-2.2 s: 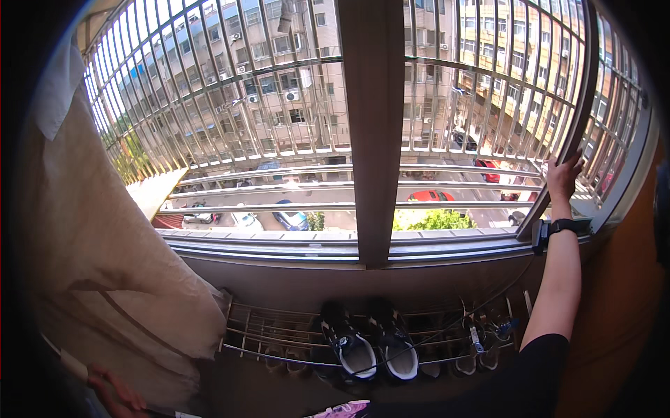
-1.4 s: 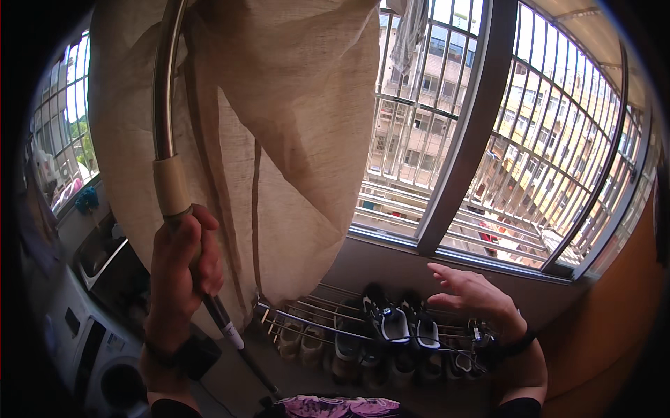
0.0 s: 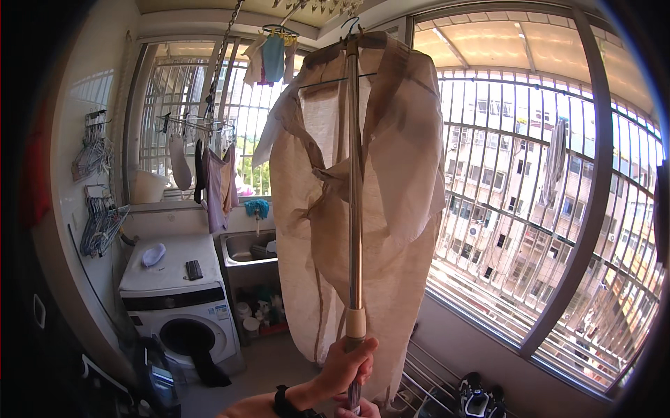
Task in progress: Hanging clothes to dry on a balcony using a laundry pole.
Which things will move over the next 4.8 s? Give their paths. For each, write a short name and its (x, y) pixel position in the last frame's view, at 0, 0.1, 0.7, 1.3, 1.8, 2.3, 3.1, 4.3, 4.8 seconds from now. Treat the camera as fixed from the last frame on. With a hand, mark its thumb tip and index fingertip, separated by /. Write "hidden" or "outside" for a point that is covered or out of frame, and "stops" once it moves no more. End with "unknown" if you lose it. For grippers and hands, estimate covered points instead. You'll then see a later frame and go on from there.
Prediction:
metal laundry pole with yellow fork: (355, 240) (344, 232) (336, 183) (363, 161) (414, 168) (418, 162) (363, 136) (356, 138) (351, 146)
beige trousers on a hanger: (351, 214) (335, 206) (264, 154) (339, 140) (433, 156) (439, 156) (344, 132) (320, 138) (300, 136)
left hand: (371, 338)/(373, 347) (359, 333)/(363, 337) (230, 317)/(236, 311) (234, 315)/(239, 310) (243, 322)/(248, 316) (250, 321)/(256, 314) (240, 323)/(244, 317) (235, 291)/(239, 281) (233, 291)/(237, 282)
right hand: (339, 410)/(339, 397) (332, 399)/(335, 391) (301, 331)/(308, 337) (318, 291)/(322, 291) (328, 296)/(334, 294) (331, 296)/(337, 295) (310, 265)/(316, 266) (322, 253)/(330, 254) (320, 260)/(329, 260)

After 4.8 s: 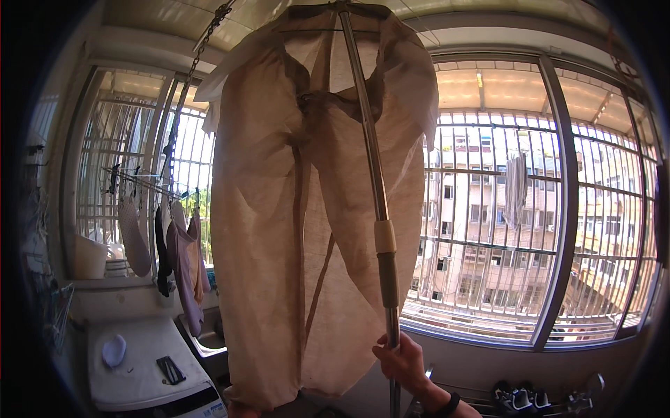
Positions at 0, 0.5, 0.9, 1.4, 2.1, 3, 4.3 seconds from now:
metal laundry pole with yellow fork: (381, 214) (408, 198) (399, 193) (384, 244) (373, 333) outside (254, 403)
beige trousers on a hanger: (314, 204) (334, 198) (335, 200) (311, 224) (363, 258) (332, 304) (359, 342)
left hand: (251, 398)/(248, 386) (249, 389)/(247, 375) (245, 377)/(246, 364) (253, 394)/(247, 381) (265, 402)/(266, 396) outside outside
right hand: (376, 345)/(381, 342) (391, 338)/(395, 334) (388, 332)/(394, 326) (371, 371)/(376, 367) outside outside outside

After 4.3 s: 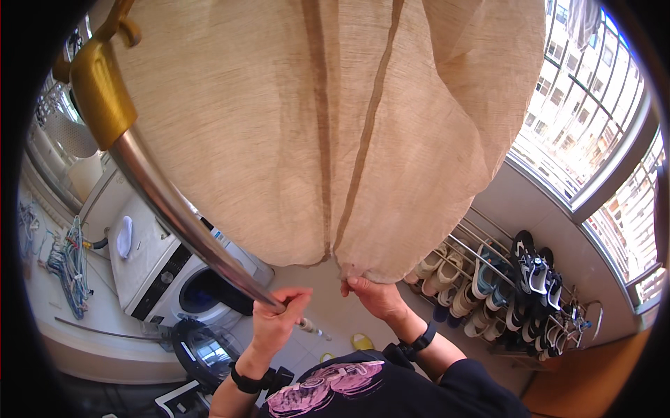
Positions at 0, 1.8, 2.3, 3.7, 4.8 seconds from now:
metal laundry pole with yellow fork: (204, 246) (184, 268) (217, 236) (474, 255) outside
beige trousers on a hanger: (330, 125) (402, 140) (409, 141) (515, 152) (515, 152)
left hand: (302, 296)/(305, 291) (305, 296)/(302, 292) (298, 304)/(299, 300) (368, 372)/(377, 338) (494, 318)/(497, 310)
right hand: (353, 276)/(348, 265) (318, 310)/(308, 299) (317, 313)/(307, 306) (387, 352)/(388, 345) (563, 416)/outside

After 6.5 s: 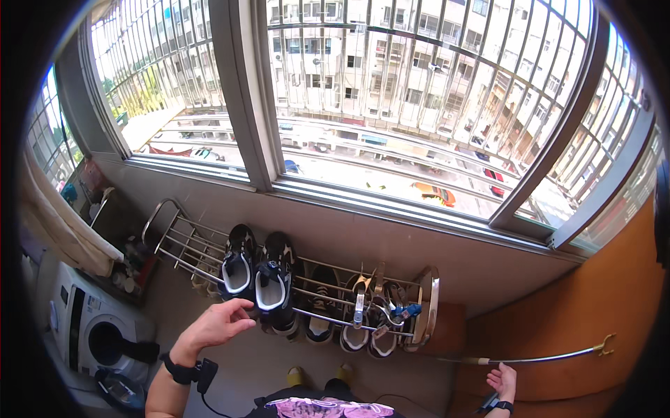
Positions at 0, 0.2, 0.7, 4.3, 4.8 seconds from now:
large metal clip with blue tips: hidden hidden hidden (435, 79) (436, 99)
left hand: (255, 327)/(255, 310) (175, 275)/(176, 253) (91, 129)/(94, 108) unknown
right hand: (502, 361)/(500, 364) (542, 334)/(539, 334) unknown

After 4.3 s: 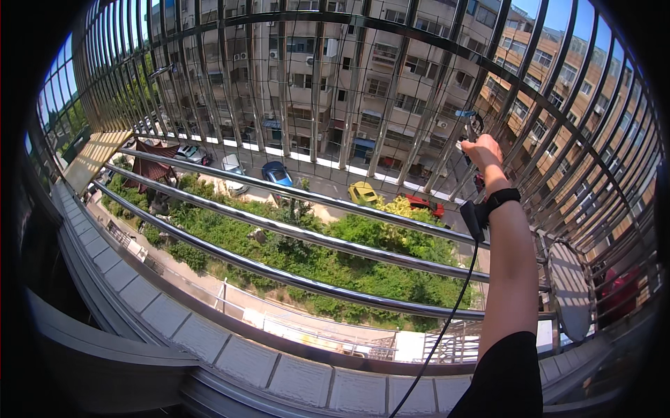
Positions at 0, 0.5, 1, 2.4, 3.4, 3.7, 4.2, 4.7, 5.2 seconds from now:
large metal clip with blue tips: (471, 127) (475, 171) (448, 240) (431, 232) hidden hidden hidden hidden hidden
right hand: (466, 142)/(478, 144) (466, 191)/(475, 196) (431, 253)/(447, 252) (418, 241)/(416, 246) unknown

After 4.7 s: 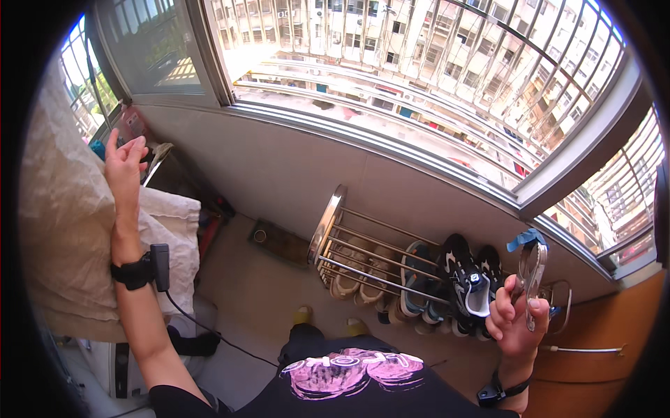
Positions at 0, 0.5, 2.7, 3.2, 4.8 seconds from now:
large metal clip with blue tips: (530, 272) (437, 280) (380, 344) (350, 318) (417, 239)
left hand: (141, 135)/(121, 128) (155, 81)/(148, 77) outside outside (381, 11)/(377, 11)
right hand: (535, 298)/(510, 283) (426, 311)/(414, 294) (367, 337)/(369, 331) (343, 311)/(340, 306) (396, 233)/(390, 237)

